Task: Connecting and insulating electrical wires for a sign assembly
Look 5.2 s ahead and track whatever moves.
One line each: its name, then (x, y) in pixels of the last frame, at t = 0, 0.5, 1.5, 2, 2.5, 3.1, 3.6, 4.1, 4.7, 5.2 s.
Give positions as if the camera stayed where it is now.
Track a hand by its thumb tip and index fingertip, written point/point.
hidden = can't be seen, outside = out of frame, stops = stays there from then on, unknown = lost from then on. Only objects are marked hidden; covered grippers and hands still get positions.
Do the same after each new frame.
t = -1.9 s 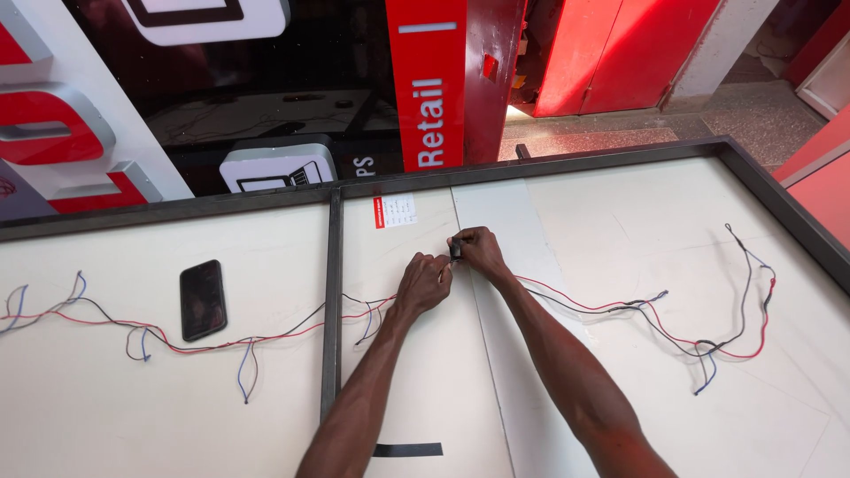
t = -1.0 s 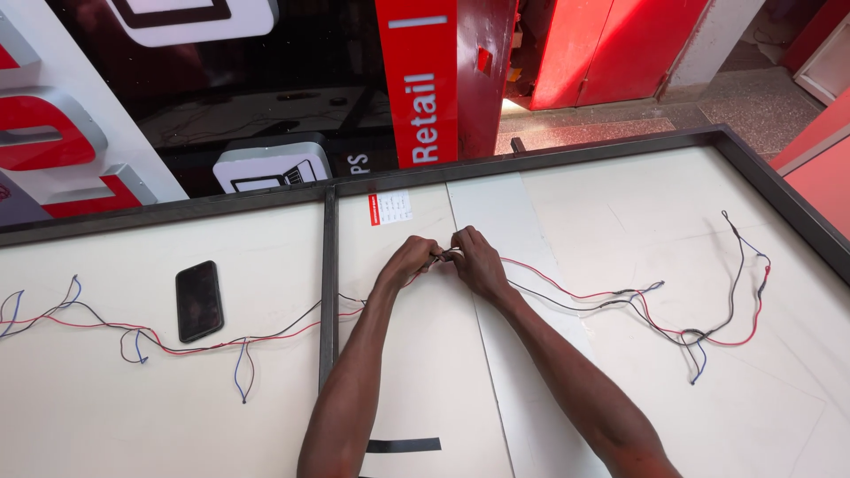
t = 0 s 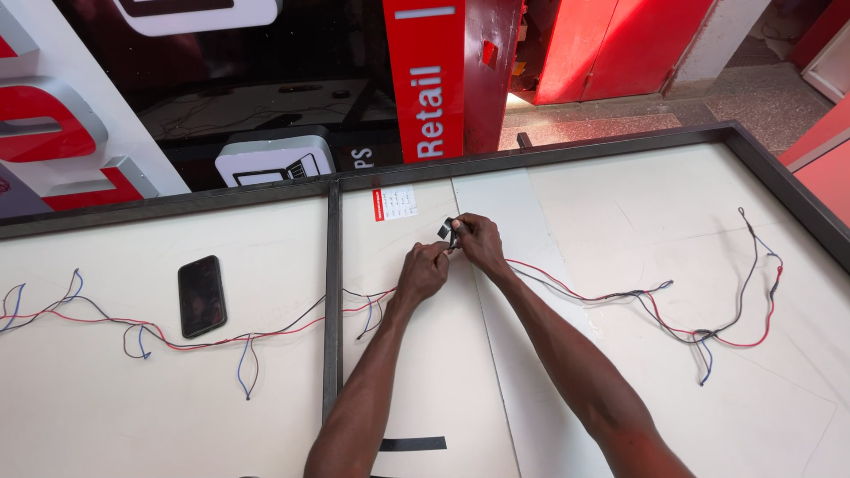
red and black wire harness: (393, 291) (396, 290) (413, 273) (392, 288) (389, 292) (417, 266) (387, 291) (392, 290) (381, 286) (370, 295)
black tape strip: (448, 231) (449, 236) (445, 247) (448, 236) (444, 238) (442, 250) (449, 225) (440, 244) (451, 243) (448, 244)
right hand: (454, 220)/(448, 228) (449, 230)/(447, 232) (454, 250)/(450, 246) (447, 227)/(446, 233) (454, 218)/(453, 217) (447, 255)/(444, 239) (453, 223)/(448, 227) (452, 222)/(449, 227) (454, 251)/(455, 240) (451, 253)/(450, 240)

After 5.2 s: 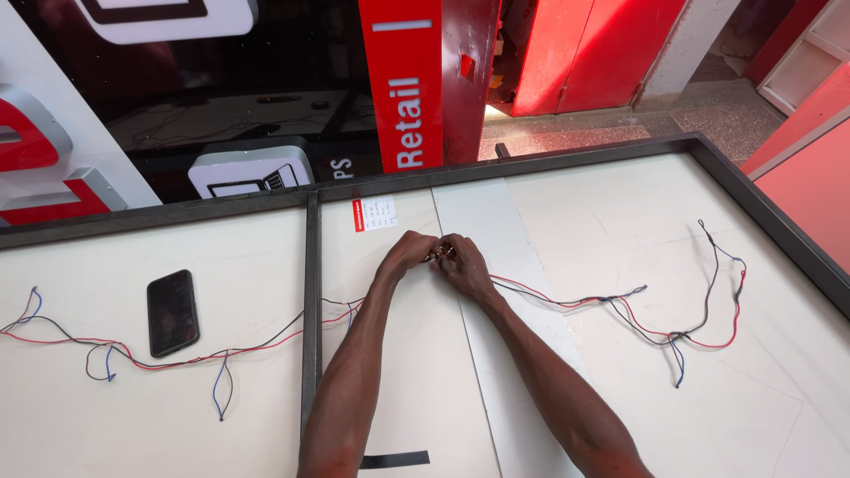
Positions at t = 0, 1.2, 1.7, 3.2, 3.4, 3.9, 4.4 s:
red and black wire harness: (361, 303) (380, 298) (380, 299) (383, 296) (384, 297) (388, 297) (369, 303)
black tape strip: (438, 251) (442, 253) (450, 246) (451, 237) (447, 233) (449, 230) (445, 251)
right hand: (441, 259)/(440, 247) (447, 257)/(446, 246) (441, 247)/(444, 242) (451, 231)/(445, 227) (452, 224)/(445, 222) (447, 230)/(445, 218) (446, 250)/(439, 249)

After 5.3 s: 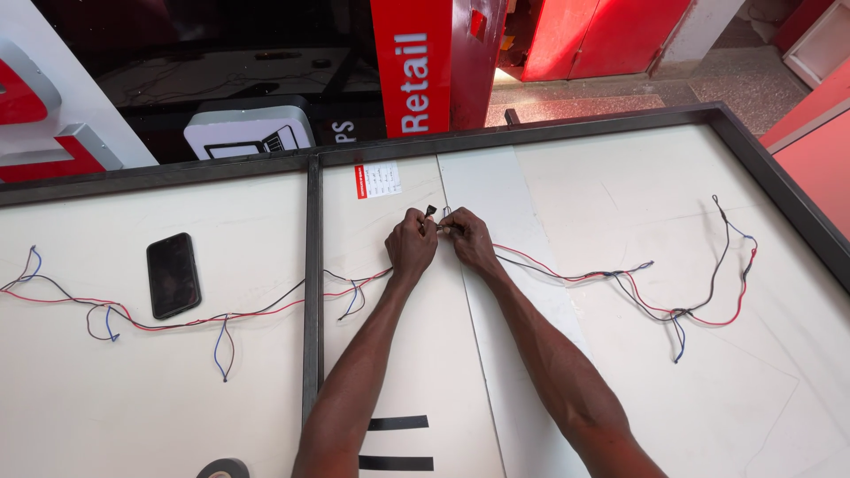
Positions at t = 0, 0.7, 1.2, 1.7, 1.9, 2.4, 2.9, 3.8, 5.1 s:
black tape strip: (430, 212) (431, 229) (440, 224) stops
left hand: (428, 219)/(425, 224) (424, 238)/(425, 216) (432, 225)/(439, 213) (437, 226)/(444, 226) (439, 219)/(441, 223) (433, 214)/(436, 223) (419, 229)/(431, 204) (434, 229)/(435, 233) (426, 228)/(435, 229)
right hand: (443, 227)/(440, 226) (440, 225)/(435, 224) (445, 220)/(438, 223) (445, 221)/(438, 221) (442, 221)/(437, 220) (439, 231)/(443, 207) (440, 218)/(437, 224) stops

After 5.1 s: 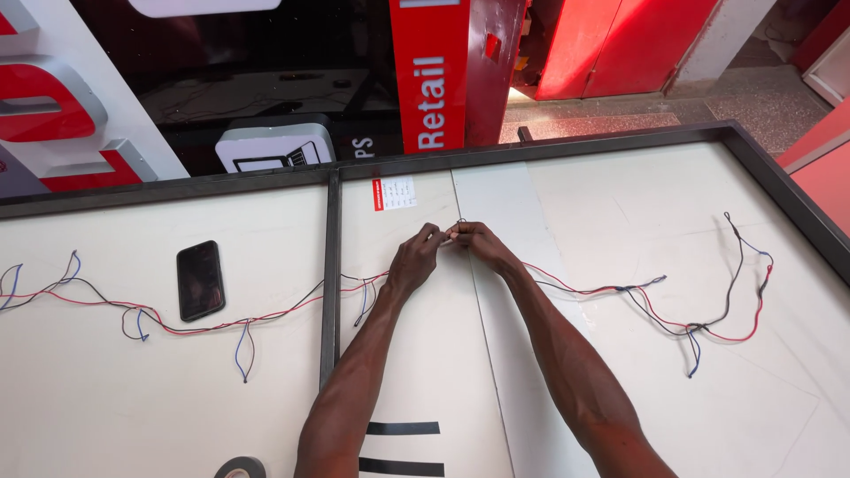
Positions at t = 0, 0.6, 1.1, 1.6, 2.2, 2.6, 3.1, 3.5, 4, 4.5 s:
red and black wire harness: (382, 275) (382, 279) (368, 289) (381, 282) (377, 281) (371, 285) (380, 282) (388, 279) stops
left hand: (435, 240)/(444, 241) (435, 239)/(432, 229) (438, 253)/(436, 257) (436, 242)/(434, 245) (436, 243)/(440, 251) (438, 248)/(439, 250) (417, 278)/(418, 235) (417, 404)/(426, 383) (376, 412)/(386, 400) (367, 416)/(377, 395)
right hand: (450, 236)/(444, 240) (441, 240)/(441, 238) (444, 239)/(439, 235) (440, 239)/(437, 241) (442, 240)/(438, 238) (449, 243)/(441, 239) (461, 250)/(453, 236) (445, 367)/(441, 354) (442, 441)/(433, 420) (454, 408)/(449, 408)

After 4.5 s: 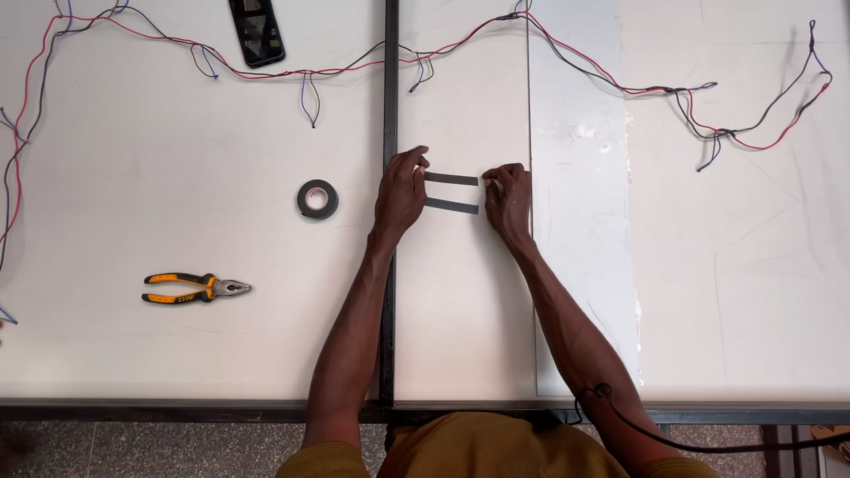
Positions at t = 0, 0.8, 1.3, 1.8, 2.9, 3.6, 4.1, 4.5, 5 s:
red and black wire harness: (438, 50) (438, 50) (438, 50) (438, 50) (438, 50) (438, 50) (438, 50) (441, 69) (459, 60)
black tape strip: (452, 178) (425, 175) (422, 168) (446, 176) (484, 195) (469, 191) (477, 176) (457, 117) (453, 90)
left hand: (419, 166)/(429, 151) (403, 159)/(401, 131) (407, 158)/(412, 133) (403, 155)/(410, 134) (474, 189)/(480, 194) (462, 164)/(464, 168) (447, 86)/(439, 66) (433, 81)/(422, 61) (440, 102)/(433, 74)
right hand: (490, 179)/(485, 178) (440, 177)/(434, 165) (427, 164)/(430, 167) (449, 157)/(447, 162) (476, 188)/(466, 145) (463, 181)/(460, 183) (472, 164)/(468, 166) (456, 89)/(450, 92) (443, 68)/(438, 68)

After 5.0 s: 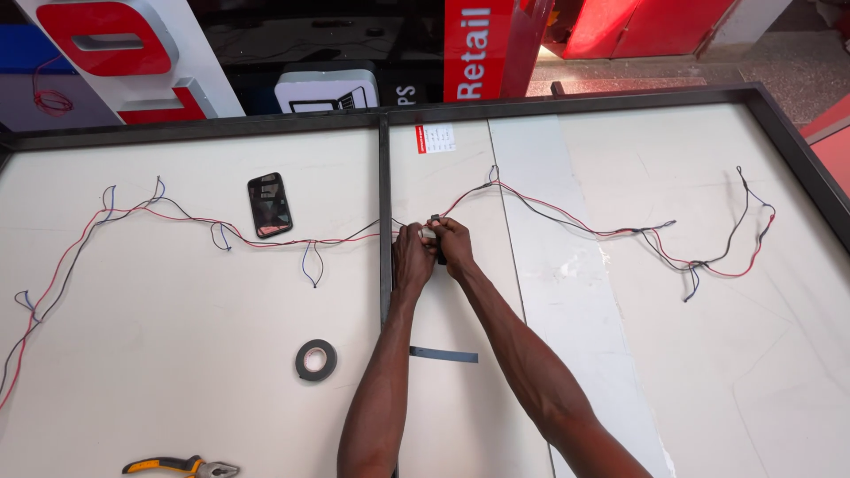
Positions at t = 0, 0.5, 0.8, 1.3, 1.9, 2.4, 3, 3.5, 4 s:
red and black wire harness: (444, 215) (436, 212) (432, 235) (441, 243) (446, 235) (448, 237) (443, 234) (443, 235) (450, 240)
black tape strip: (440, 243) (435, 235) (453, 241) (459, 255) (453, 257) (455, 260) (450, 242) (447, 240) (438, 238)
left hand: (430, 249)/(422, 228) (425, 248)/(414, 217) (434, 246)/(427, 242) (438, 244)/(443, 246) (437, 242)/(435, 240) (438, 244)/(446, 243) stops
right hand: (430, 223)/(426, 222) (439, 212)/(435, 210) (464, 221)/(460, 221) (457, 243)/(451, 244) (441, 240)/(440, 239) (441, 244)/(440, 248) (445, 229)/(442, 234) (440, 232)/(442, 241) (458, 241)/(461, 228)

